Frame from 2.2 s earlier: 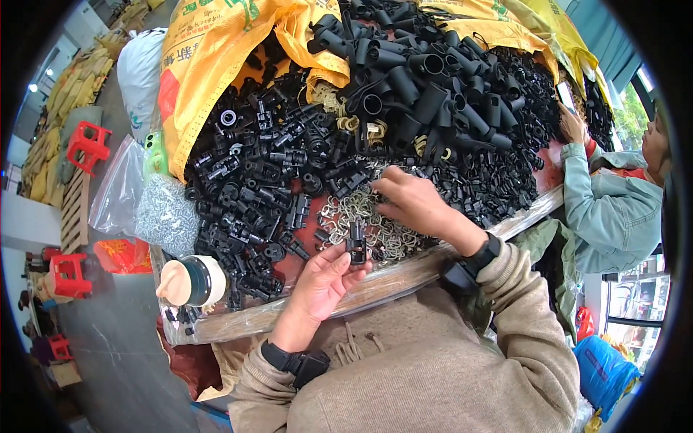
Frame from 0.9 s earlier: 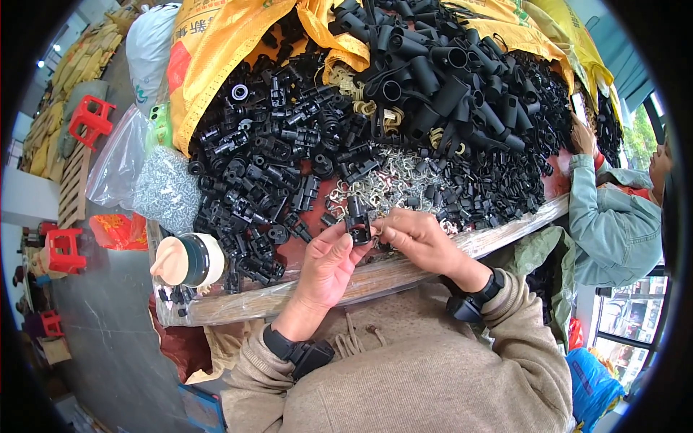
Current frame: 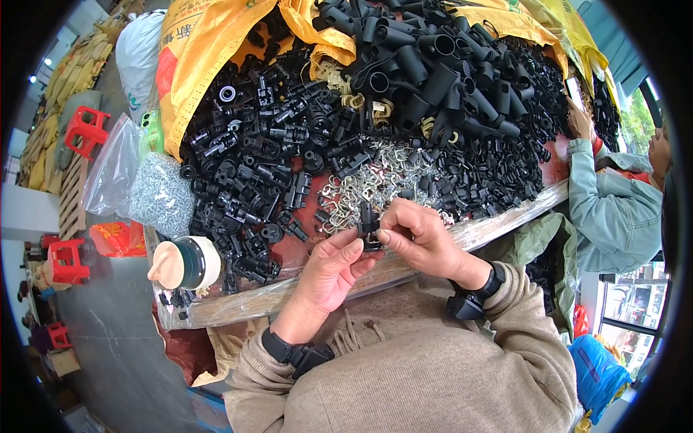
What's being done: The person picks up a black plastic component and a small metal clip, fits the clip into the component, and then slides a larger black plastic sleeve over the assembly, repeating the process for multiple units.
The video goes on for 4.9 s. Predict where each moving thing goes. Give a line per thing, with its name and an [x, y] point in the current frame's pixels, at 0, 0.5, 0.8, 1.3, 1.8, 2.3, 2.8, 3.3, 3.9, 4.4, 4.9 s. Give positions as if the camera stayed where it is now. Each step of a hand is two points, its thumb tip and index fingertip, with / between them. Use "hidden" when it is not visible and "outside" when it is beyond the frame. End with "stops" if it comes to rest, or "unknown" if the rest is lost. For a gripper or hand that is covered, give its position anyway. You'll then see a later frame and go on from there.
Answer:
black plastic component: [368, 226] [369, 230] [366, 236] [368, 234] [371, 235] [369, 239] [356, 230] [348, 225] [348, 211] [378, 184] [381, 193]
cream plastic ring: [427, 127] [427, 127] [427, 127] [427, 127] [427, 127] [427, 127] [427, 127] [427, 127] [416, 135] [408, 164] [390, 180]
left hand: [356, 240]/[368, 228] [358, 244]/[368, 233] [359, 247]/[370, 238] [354, 244]/[370, 236] [362, 247]/[374, 237] [360, 251]/[371, 238] [344, 242]/[357, 234] [339, 235]/[347, 228] [338, 222]/[345, 214] [367, 193]/[374, 185] [364, 203]/[373, 196]
right hand: [380, 236]/[390, 232] [379, 252]/[384, 248] [377, 252]/[384, 245] [379, 237]/[388, 239] [384, 249]/[388, 245] [379, 247]/[390, 238] [419, 167]/[417, 153] [437, 141]/[440, 141] [418, 141]/[420, 133] [413, 171]/[409, 183] [398, 190]/[398, 199]

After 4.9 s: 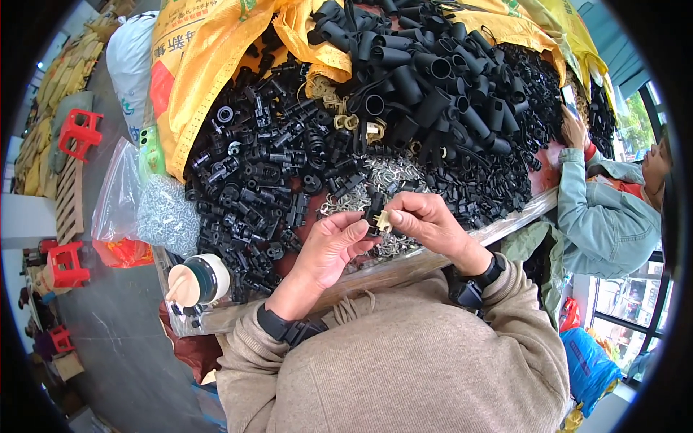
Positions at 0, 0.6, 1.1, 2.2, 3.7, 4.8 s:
black plastic component: [375, 213] [368, 221] [368, 220] [386, 220] [386, 229] [385, 251]
cream plastic ring: [382, 221] [367, 229] [369, 232] hidden [376, 225] hidden
black plastic sleeve: hidden hidden hidden hidden [417, 229] [411, 259]
left hand: [359, 224]/[367, 215] [357, 229]/[368, 228] [358, 230]/[367, 225] [380, 234]/[387, 226] [383, 230]/[383, 220] [359, 206]/[366, 206]
right hand: [390, 217]/[390, 222] [414, 205]/[418, 195] [417, 199]/[415, 192] [379, 251]/[391, 227] [417, 252]/[403, 222] [428, 280]/[373, 233]

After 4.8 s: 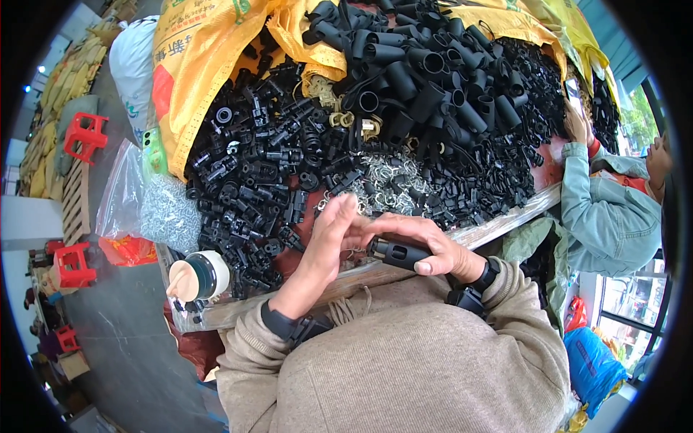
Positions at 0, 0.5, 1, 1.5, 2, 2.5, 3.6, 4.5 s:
black plastic component: [378, 248] [363, 258] hidden hidden hidden hidden hidden hidden
black plastic sleeve: [405, 255] [392, 260] [396, 263] [543, 256] hidden hidden hidden hidden
left hand: [353, 203]/[363, 204] [345, 174]/[375, 173] [363, 180]/[388, 174] [313, 209]/[309, 176] [298, 213]/[305, 171] [297, 214]/[302, 175] [368, 223]/[363, 219] [343, 177]/[350, 164]
right hand: [421, 277]/[368, 230] [411, 275]/[361, 247] [415, 271]/[376, 252] [535, 268]/[537, 252] [423, 224]/[422, 224] [381, 227]/[379, 222] [372, 216]/[369, 215] [393, 222]/[395, 221]

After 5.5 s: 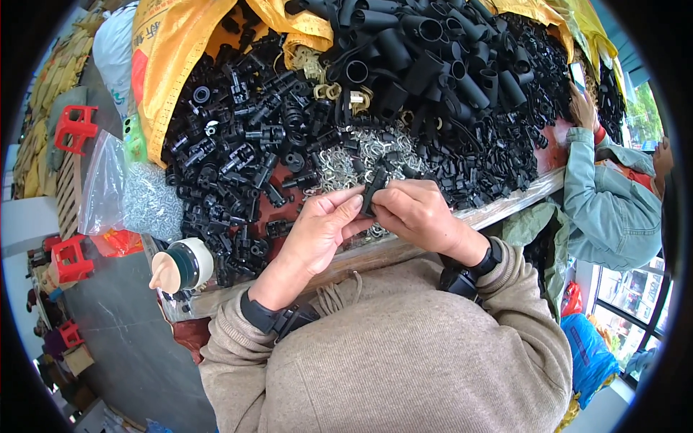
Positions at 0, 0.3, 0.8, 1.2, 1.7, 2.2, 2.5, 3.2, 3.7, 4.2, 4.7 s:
black plastic component: [372, 192] [374, 197] [374, 202] [366, 198] [370, 192] [376, 183] [376, 187] [374, 184] [372, 181] [370, 180] [364, 176]
small metal clip: hidden hidden hidden hidden [411, 182] [414, 199] [402, 183] [387, 198] [383, 199] [396, 192] [396, 182]
left hand: [356, 198]/[370, 187] [365, 210]/[377, 199] [364, 210]/[374, 204] [358, 207]/[367, 201] [360, 203]/[369, 194] [366, 196]/[377, 184] [365, 202]/[377, 189] [361, 198]/[372, 182] [360, 196]/[371, 182] [361, 194]/[369, 180] [356, 190]/[368, 180]
right hand: [379, 208]/[382, 201] [381, 218]/[382, 212] [390, 206]/[395, 203] [423, 168]/[423, 164] [417, 178]/[415, 180] [393, 197]/[396, 188] [401, 180]/[410, 172] [391, 193]/[396, 186] [389, 194]/[392, 191] [399, 182]/[403, 182] [398, 182]/[398, 188]

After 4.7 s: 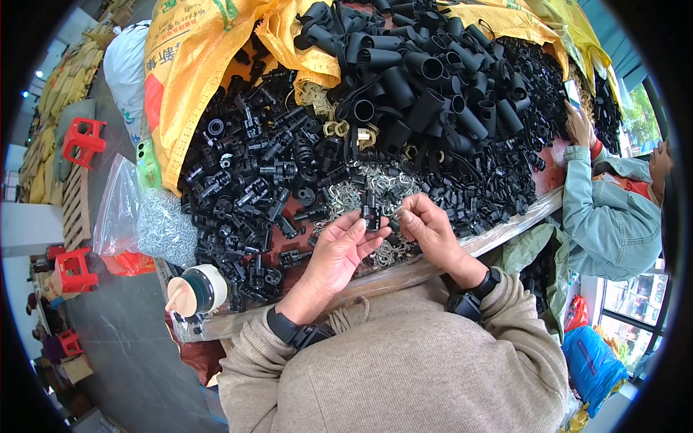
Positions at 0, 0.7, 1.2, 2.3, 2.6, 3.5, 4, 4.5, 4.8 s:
black plastic component: [370, 210] [381, 219] [378, 220] [369, 215] [371, 220] [368, 218] [366, 215] [365, 216] [359, 210]
cream plastic ring: [366, 136] [366, 136] [366, 136] [366, 136] [366, 136] [366, 136] [366, 136] [386, 166] [397, 184]
left hand: [363, 223]/[374, 213] [368, 232]/[379, 225] [373, 231]/[381, 228] [362, 232]/[368, 228] [364, 232]/[372, 226] [358, 231]/[369, 226] [362, 232]/[371, 225] [357, 230]/[364, 224] [353, 225]/[361, 217]
right hand: [402, 215]/[402, 220] [395, 232]/[399, 227] [396, 238]/[392, 232] [377, 240]/[381, 232] [384, 244]/[382, 236] [386, 242]/[381, 231] [382, 236]/[384, 227] [368, 151]/[360, 133] [382, 194]/[384, 171]

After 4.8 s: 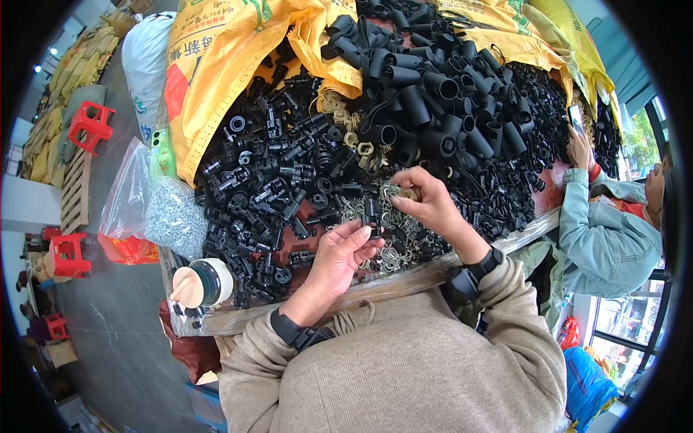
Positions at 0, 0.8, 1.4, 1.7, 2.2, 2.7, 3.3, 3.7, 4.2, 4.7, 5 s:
black plastic component: [371, 216] [375, 220] [378, 222] [378, 224] [378, 223] [381, 223] [385, 231] [376, 223] [370, 221] [384, 224] [386, 227]
cream plastic ring: [408, 195] [402, 216] [394, 229] [395, 234] [400, 229] [384, 236] [386, 241] [376, 235] [372, 230] [384, 235] [387, 237]
left hand: [365, 230]/[372, 224] [369, 232]/[376, 223] [368, 237]/[379, 223] [367, 236]/[378, 223] [371, 234]/[379, 223] [372, 237]/[382, 229] [375, 239]/[386, 240] [370, 235]/[380, 232] [366, 232]/[372, 226] [378, 237]/[378, 225] [382, 240]/[382, 230]
right hand: [393, 203]/[396, 182] [403, 210]/[400, 224] [401, 219]/[390, 219] [398, 231]/[395, 220] [407, 226]/[405, 230] [392, 229]/[395, 234] [388, 232]/[397, 229] [407, 239]/[414, 230] [402, 241]/[409, 236] [394, 257]/[398, 257] [396, 245]/[400, 242]

